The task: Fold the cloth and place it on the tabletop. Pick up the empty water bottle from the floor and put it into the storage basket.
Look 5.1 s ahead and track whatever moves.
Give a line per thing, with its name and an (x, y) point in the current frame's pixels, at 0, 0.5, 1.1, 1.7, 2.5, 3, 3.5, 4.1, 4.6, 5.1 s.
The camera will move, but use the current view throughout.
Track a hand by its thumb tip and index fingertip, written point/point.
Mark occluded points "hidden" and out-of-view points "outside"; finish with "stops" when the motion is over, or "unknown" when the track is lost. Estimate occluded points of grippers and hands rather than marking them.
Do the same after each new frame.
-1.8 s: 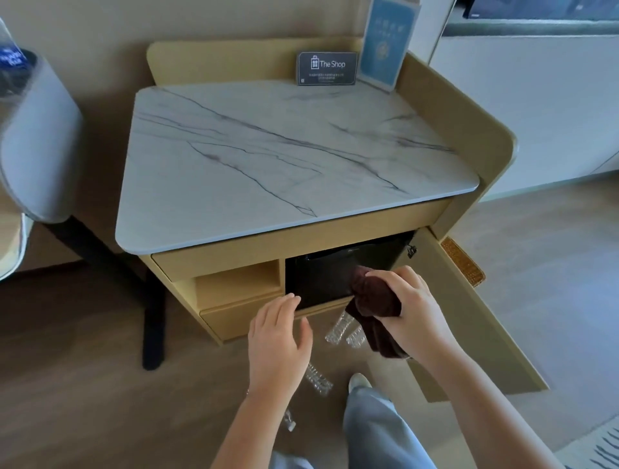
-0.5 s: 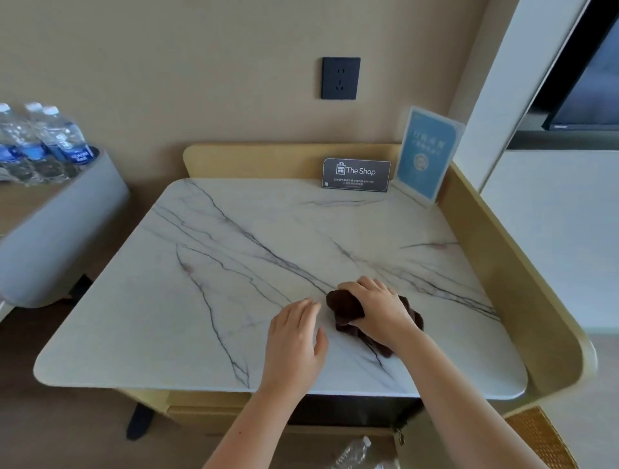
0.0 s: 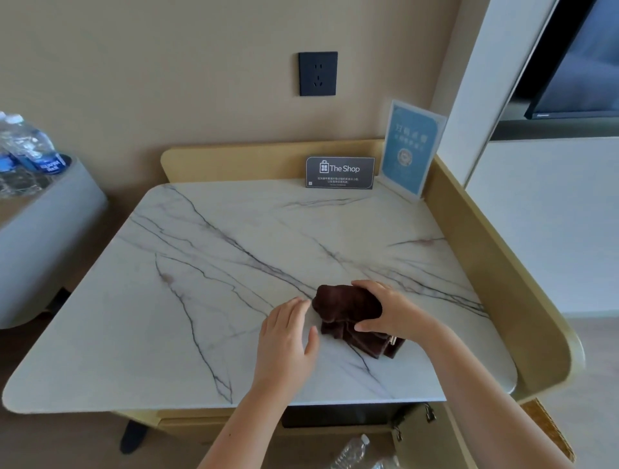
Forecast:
dark brown cloth: (353, 314) (346, 266) (359, 302) (364, 296) stops
left hand: (313, 332)/(308, 303) (309, 302)/(303, 275) (333, 327)/(332, 304) (315, 352)/(310, 331) outside outside outside outside outside outside
right hand: (355, 325)/(349, 282) (371, 293)/(358, 262) (373, 330)/(367, 306) (361, 346)/(361, 320) outside outside outside outside outside outside

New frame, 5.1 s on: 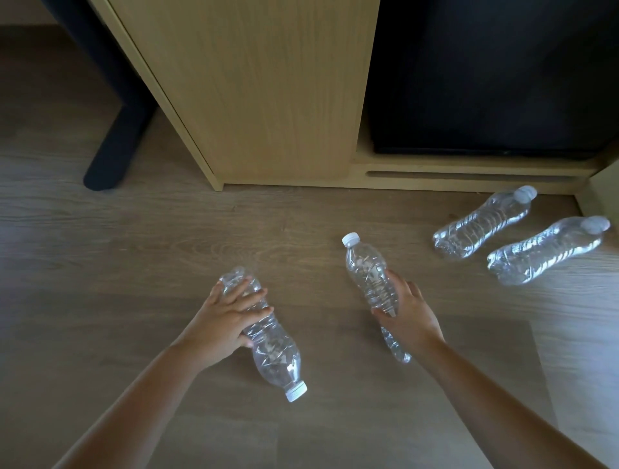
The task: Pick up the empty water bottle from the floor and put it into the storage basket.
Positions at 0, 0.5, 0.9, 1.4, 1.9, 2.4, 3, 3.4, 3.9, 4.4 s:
empty clear plastic bottle: (263, 334) (276, 337) (300, 336) (307, 272) hidden hidden hidden hidden hidden hidden
empty clear plastic bottle: (376, 295) (379, 303) (404, 289) (496, 254) hidden hidden hidden hidden hidden hidden
left hand: (256, 339)/(274, 300) (271, 352)/(282, 306) (307, 345)/(302, 303) (323, 299)/(289, 264) unknown
right hand: (372, 306)/(387, 265) (375, 314)/(387, 274) (397, 303)/(413, 261) (480, 281)/(524, 215) unknown

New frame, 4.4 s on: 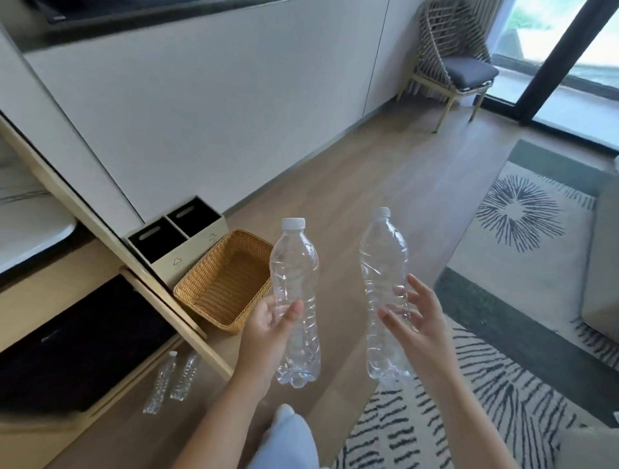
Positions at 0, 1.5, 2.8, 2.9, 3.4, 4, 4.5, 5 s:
empty clear plastic bottle: (295, 302) (201, 219) (216, 301) (216, 303) (219, 304) (213, 289) stops
empty clear plastic bottle: (386, 295) (226, 186) (229, 286) stops
left hand: (303, 305)/(289, 296) (202, 211)/(194, 228) (215, 296)/(210, 305) (216, 298)/(210, 307) (220, 299)/(212, 309) (208, 276)/(203, 277) (200, 223)/(195, 230) (227, 193)/(218, 199)
right hand: (378, 312)/(403, 272) (229, 194)/(225, 181) (229, 290)/(229, 280) (229, 292)/(229, 283) (230, 293)/(234, 284) (227, 256)/(226, 253) (220, 207)/(215, 202) (250, 164)/(245, 158)

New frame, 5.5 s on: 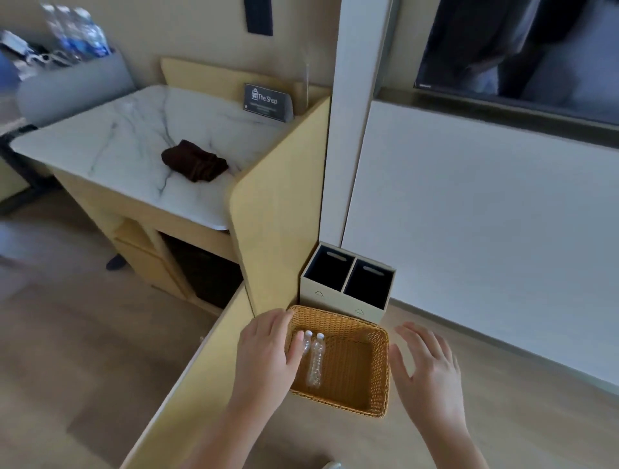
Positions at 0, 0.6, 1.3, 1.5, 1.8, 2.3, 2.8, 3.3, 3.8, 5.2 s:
empty clear plastic bottle: hidden (223, 338) (223, 338) (223, 338) (223, 338) (223, 338) (223, 338) (223, 338) (223, 339) (142, 293)
empty clear plastic bottle: hidden (229, 356) (229, 356) (229, 356) (229, 356) (229, 356) (229, 356) (229, 356) (231, 356) (154, 319)
left hand: (298, 338)/(291, 318) outside outside outside (24, 275)/(34, 263) (119, 286)/(128, 280) (188, 319)/(195, 313) (213, 335)/(218, 326) (214, 343)/(222, 330) (127, 304)/(134, 294)
right hand: (393, 353)/(397, 333) outside (40, 309)/(53, 289) (55, 281)/(68, 265) (80, 282)/(97, 270) (133, 315)/(148, 305) (202, 348)/(216, 346) (225, 356)/(238, 357) (225, 350)/(242, 358) (141, 326)/(159, 319)

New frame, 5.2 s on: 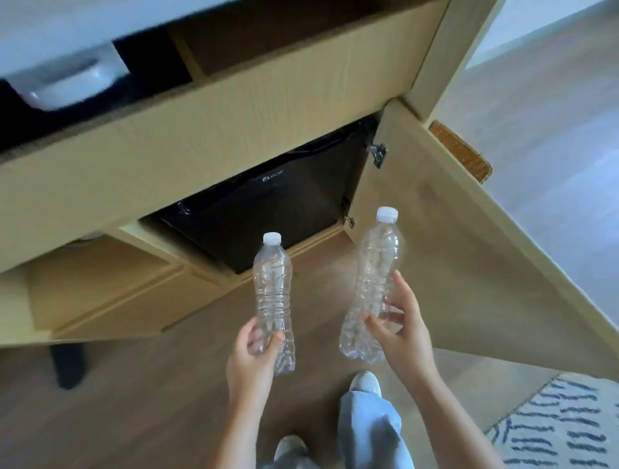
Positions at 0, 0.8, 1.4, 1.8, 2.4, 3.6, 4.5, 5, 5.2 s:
empty clear plastic bottle: (274, 302) hidden hidden hidden outside (604, 27) (435, 167) (417, 178) (414, 181)
empty clear plastic bottle: (371, 286) hidden hidden hidden hidden outside (457, 146) (435, 167) (433, 169)

